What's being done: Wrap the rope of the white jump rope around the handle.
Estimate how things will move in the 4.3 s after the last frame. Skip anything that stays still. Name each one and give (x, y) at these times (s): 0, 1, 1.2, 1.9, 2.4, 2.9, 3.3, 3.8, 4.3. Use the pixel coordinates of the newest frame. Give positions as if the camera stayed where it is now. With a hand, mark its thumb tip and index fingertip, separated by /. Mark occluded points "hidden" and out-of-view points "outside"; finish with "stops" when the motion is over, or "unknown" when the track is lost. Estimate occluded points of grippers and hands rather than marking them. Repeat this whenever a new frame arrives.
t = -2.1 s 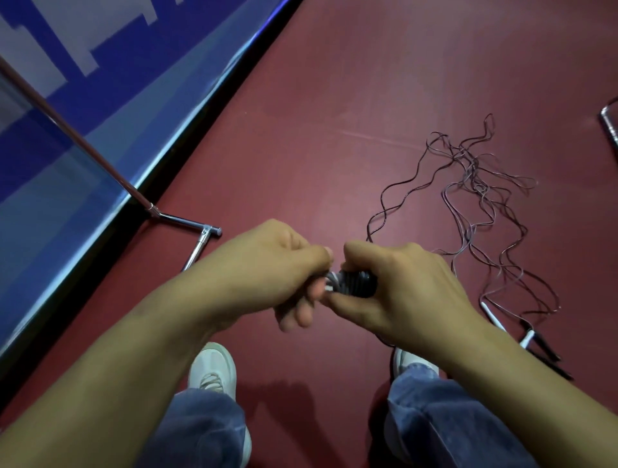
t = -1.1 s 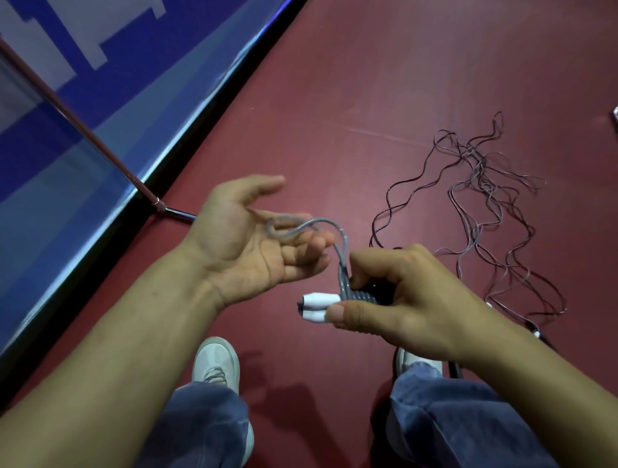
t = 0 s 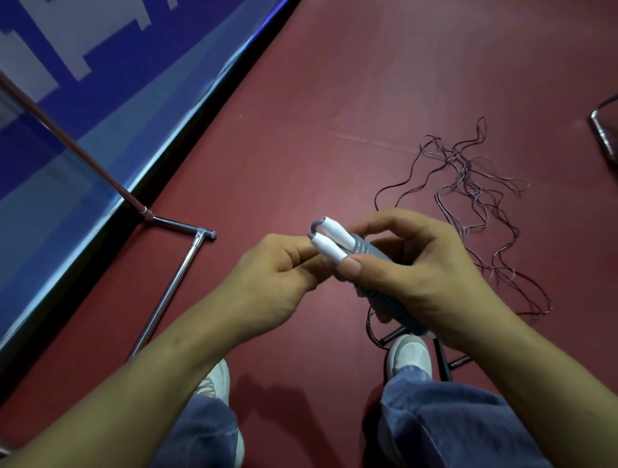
white jump rope with gray cord: (381, 294) (376, 287) (374, 292) (358, 282) (353, 270) (346, 286) (340, 294) (354, 323) (332, 313)
left hand: (341, 260)/(354, 291) (355, 252)/(350, 296) (356, 260)/(350, 294) (349, 281)/(325, 298) (325, 267)/(325, 309) (275, 190)/(343, 209) (317, 264)/(339, 268) (308, 260)/(300, 281) (326, 287)/(293, 314)
right hand: (334, 267)/(342, 234) (351, 236)/(353, 253) (347, 242)/(339, 244) (331, 241)/(338, 265) (320, 294)/(343, 268) (310, 293)/(352, 290) (302, 312)/(334, 315) (328, 276)/(333, 319) (294, 325)/(330, 332)

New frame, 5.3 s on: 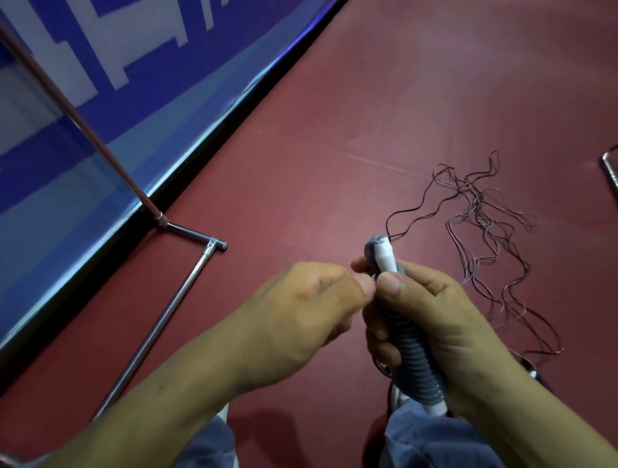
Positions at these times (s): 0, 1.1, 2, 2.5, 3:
white jump rope with gray cord: (408, 338) (399, 346) (391, 343) (397, 365) (388, 362)
left hand: (378, 281)/(345, 331) (341, 262)/(355, 262) (343, 275)/(354, 283) (368, 289)/(375, 279) (327, 236)/(341, 224)
right hand: (377, 290)/(347, 277) (370, 275)/(361, 298) (356, 289)/(360, 303) (364, 271)/(351, 309) (363, 268)/(338, 311)

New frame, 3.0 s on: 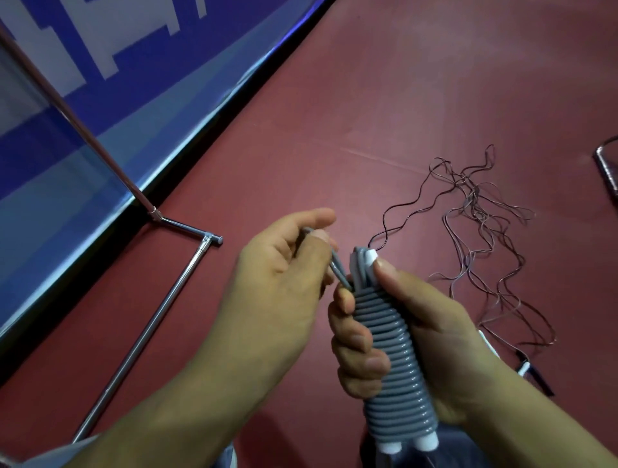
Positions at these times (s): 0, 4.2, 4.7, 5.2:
white jump rope with gray cord: (391, 357) hidden (410, 338) (398, 354)

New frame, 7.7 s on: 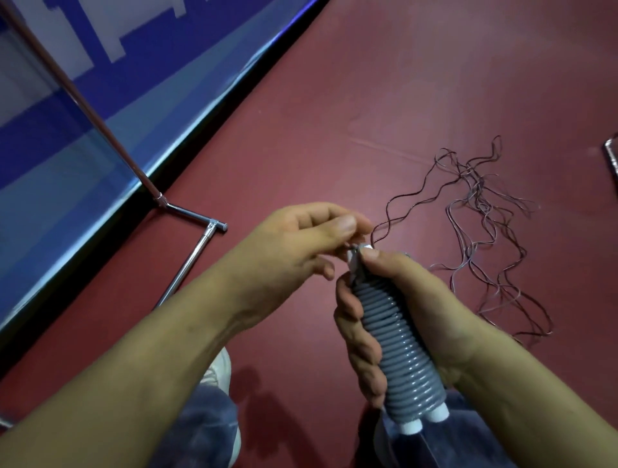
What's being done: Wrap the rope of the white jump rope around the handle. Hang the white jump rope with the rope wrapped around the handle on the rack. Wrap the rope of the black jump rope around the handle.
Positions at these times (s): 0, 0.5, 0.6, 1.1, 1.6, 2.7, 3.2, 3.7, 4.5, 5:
white jump rope with gray cord: (394, 343) (409, 347) (415, 344) (363, 282) (197, 286) hidden hidden hidden hidden hidden
left hand: (352, 224)/(370, 232) (385, 285)/(389, 267) (383, 279)/(393, 265) (347, 236)/(355, 227) (234, 185)/(260, 171) unknown

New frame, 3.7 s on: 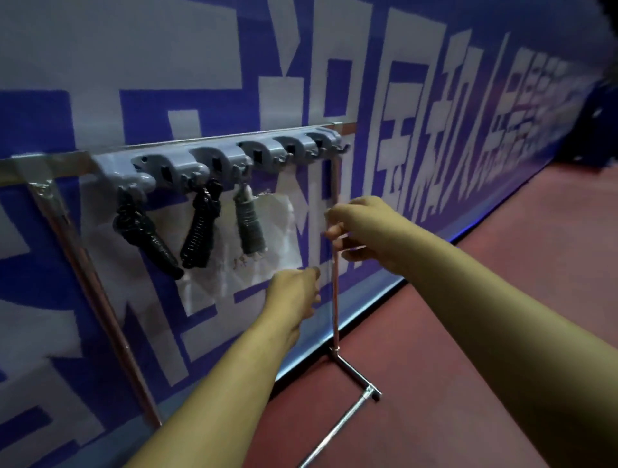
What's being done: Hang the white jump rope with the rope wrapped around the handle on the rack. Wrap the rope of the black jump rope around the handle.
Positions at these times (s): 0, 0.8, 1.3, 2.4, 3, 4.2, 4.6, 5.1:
left hand: (314, 271)/(317, 279) outside outside outside/(576, 453) outside outside outside outside/(609, 461)
right hand: (325, 214)/(323, 220) outside outside outside outside outside outside outside/(604, 464)

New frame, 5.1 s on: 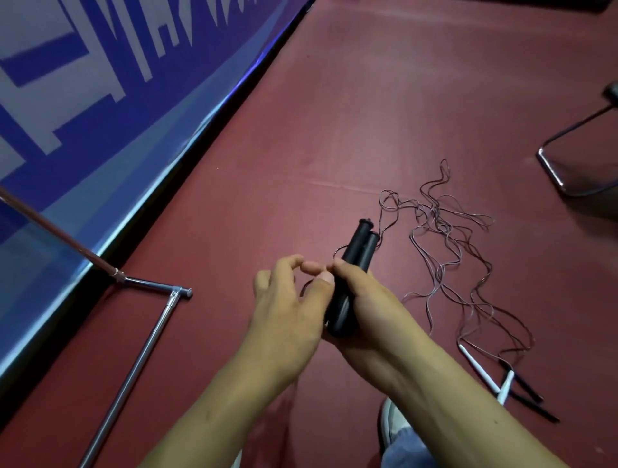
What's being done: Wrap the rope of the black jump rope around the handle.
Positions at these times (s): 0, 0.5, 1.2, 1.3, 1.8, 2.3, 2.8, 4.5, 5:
black jump rope: (351, 275) (336, 258) (309, 296) (338, 299) (375, 284) (411, 265) (353, 352) hidden hidden
left hand: (325, 267)/(308, 254) (305, 250)/(299, 299) (277, 243)/(287, 282) (275, 266)/(289, 283) (334, 354)/(330, 375) (316, 326)/(313, 334) (330, 351)/(324, 340) unknown
right hand: (323, 259)/(305, 259) (312, 257)/(295, 256) (298, 319)/(295, 308) (298, 284)/(316, 289) (355, 247)/(364, 255) (392, 255)/(393, 236) (312, 317)/(320, 347) unknown

